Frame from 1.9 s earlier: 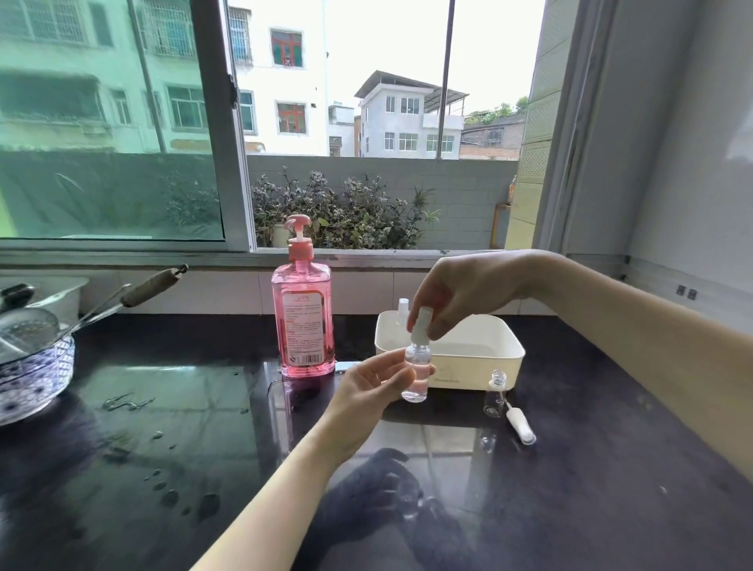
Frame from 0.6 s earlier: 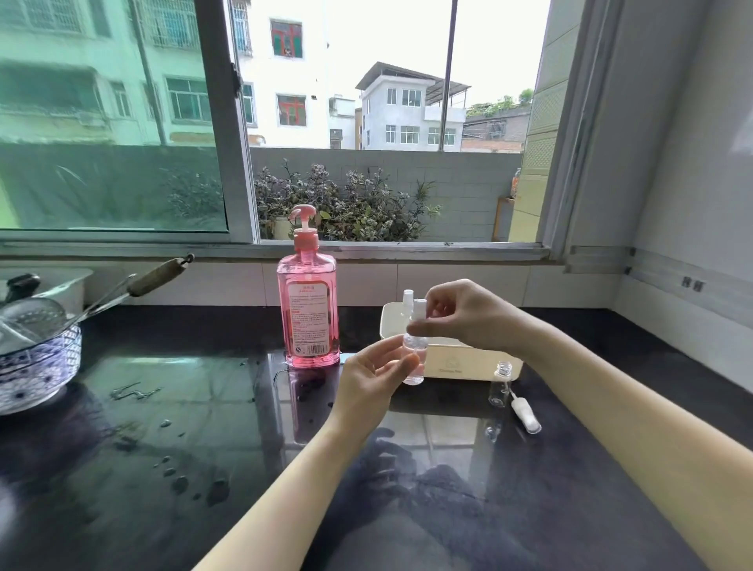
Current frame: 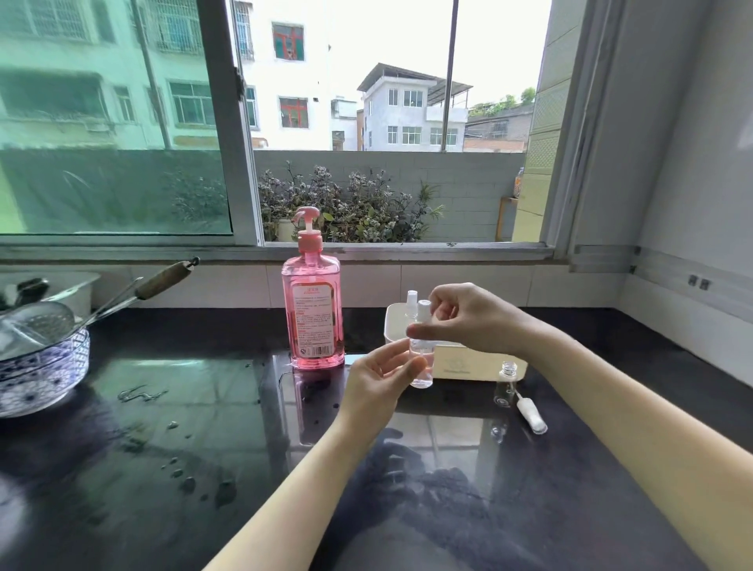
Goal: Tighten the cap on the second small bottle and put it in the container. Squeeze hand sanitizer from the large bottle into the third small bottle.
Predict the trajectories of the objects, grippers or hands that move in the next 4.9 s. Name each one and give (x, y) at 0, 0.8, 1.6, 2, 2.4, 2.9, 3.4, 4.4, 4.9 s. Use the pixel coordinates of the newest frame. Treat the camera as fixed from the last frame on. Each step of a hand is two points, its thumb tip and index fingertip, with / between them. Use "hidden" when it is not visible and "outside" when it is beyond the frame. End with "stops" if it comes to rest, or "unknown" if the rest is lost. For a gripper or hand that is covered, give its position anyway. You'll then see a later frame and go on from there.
small clear spray bottle: (422, 352) (412, 356) (433, 313) (435, 314) (435, 314) hidden hidden hidden hidden
small clear spray bottle: (506, 387) (506, 387) (506, 387) (506, 387) (503, 392) (323, 303) (283, 239) (275, 240) (274, 237)
left hand: (422, 365)/(414, 339) (420, 364)/(412, 338) (374, 345)/(365, 327) (380, 349)/(371, 329) (393, 356)/(381, 333) (350, 309)/(332, 293) (306, 248)/(286, 243) (288, 246)/(270, 235) (286, 240)/(268, 225)
right hand: (404, 327)/(424, 322) (406, 322)/(424, 338) (429, 304)/(437, 308) (445, 307)/(463, 311) (499, 392)/(503, 367) (333, 271)/(337, 254) (304, 209)/(300, 209) (311, 217)/(304, 229) (315, 230)/(299, 222)

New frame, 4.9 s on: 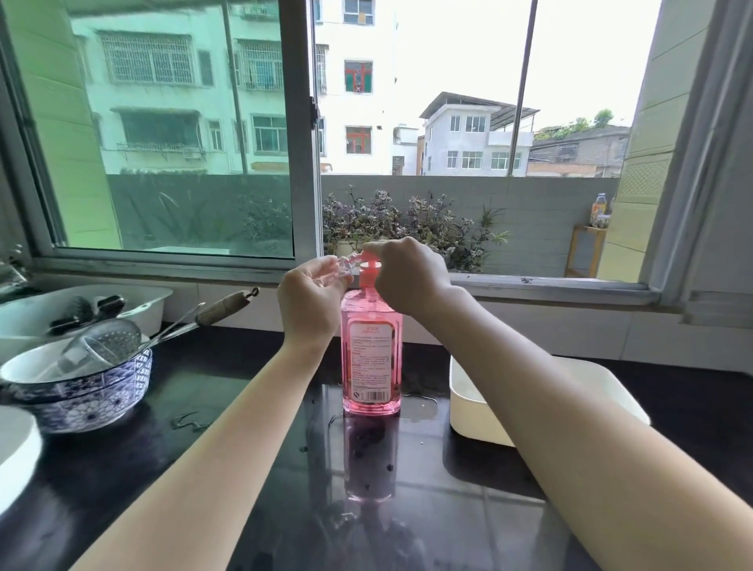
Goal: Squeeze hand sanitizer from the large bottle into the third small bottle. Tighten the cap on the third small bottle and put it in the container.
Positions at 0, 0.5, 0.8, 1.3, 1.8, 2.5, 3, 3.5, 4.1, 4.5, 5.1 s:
small clear spray bottle: (337, 271) (334, 270) (335, 268) (334, 270) (337, 266) (338, 260) (336, 267) (334, 267) (335, 277) (380, 329) (518, 439)
left hand: (348, 273)/(331, 256) (349, 273)/(328, 256) (349, 271)/(330, 255) (347, 272)/(328, 255) (350, 269)/(331, 253) (350, 267)/(331, 249) (350, 270)/(331, 252) (351, 270)/(334, 254) (347, 276)/(333, 269) (393, 332)/(384, 319) (529, 450)/(515, 429)
right hand: (381, 263)/(363, 254) (387, 260)/(369, 258) (382, 260)/(365, 246) (375, 264)/(366, 254) (381, 261)/(370, 253) (377, 260)/(366, 247) (381, 260)/(369, 257) (378, 262)/(370, 256) (398, 264)/(373, 203) (460, 342)/(442, 305) (672, 508)/(611, 500)

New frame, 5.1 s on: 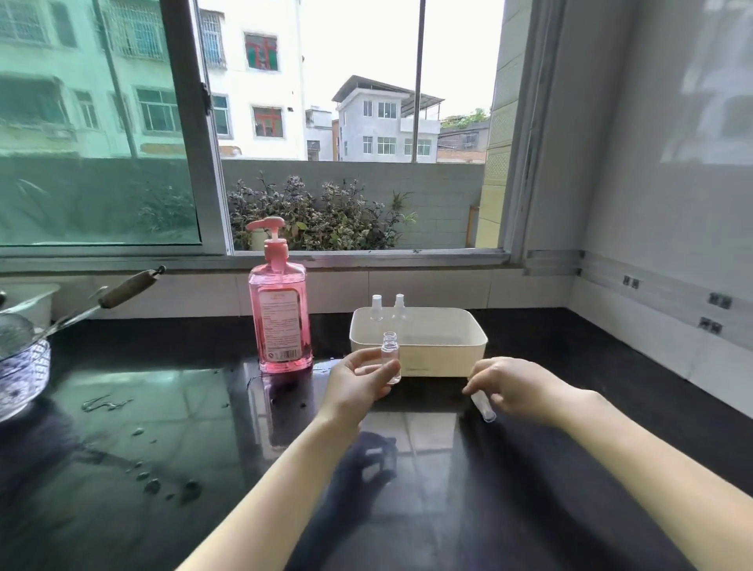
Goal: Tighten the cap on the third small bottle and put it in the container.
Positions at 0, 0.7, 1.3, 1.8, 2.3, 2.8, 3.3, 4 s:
white spray cap with tube: (482, 405) (429, 303) (404, 329) (402, 332) (401, 348) (397, 341) (397, 335) (406, 331)
right hand: (494, 390)/(460, 395) (417, 312)/(425, 311) (393, 343)/(401, 339) (375, 350)/(414, 353) (376, 338)/(419, 347) (372, 348)/(407, 344) (383, 348)/(394, 340) (386, 339)/(417, 352)

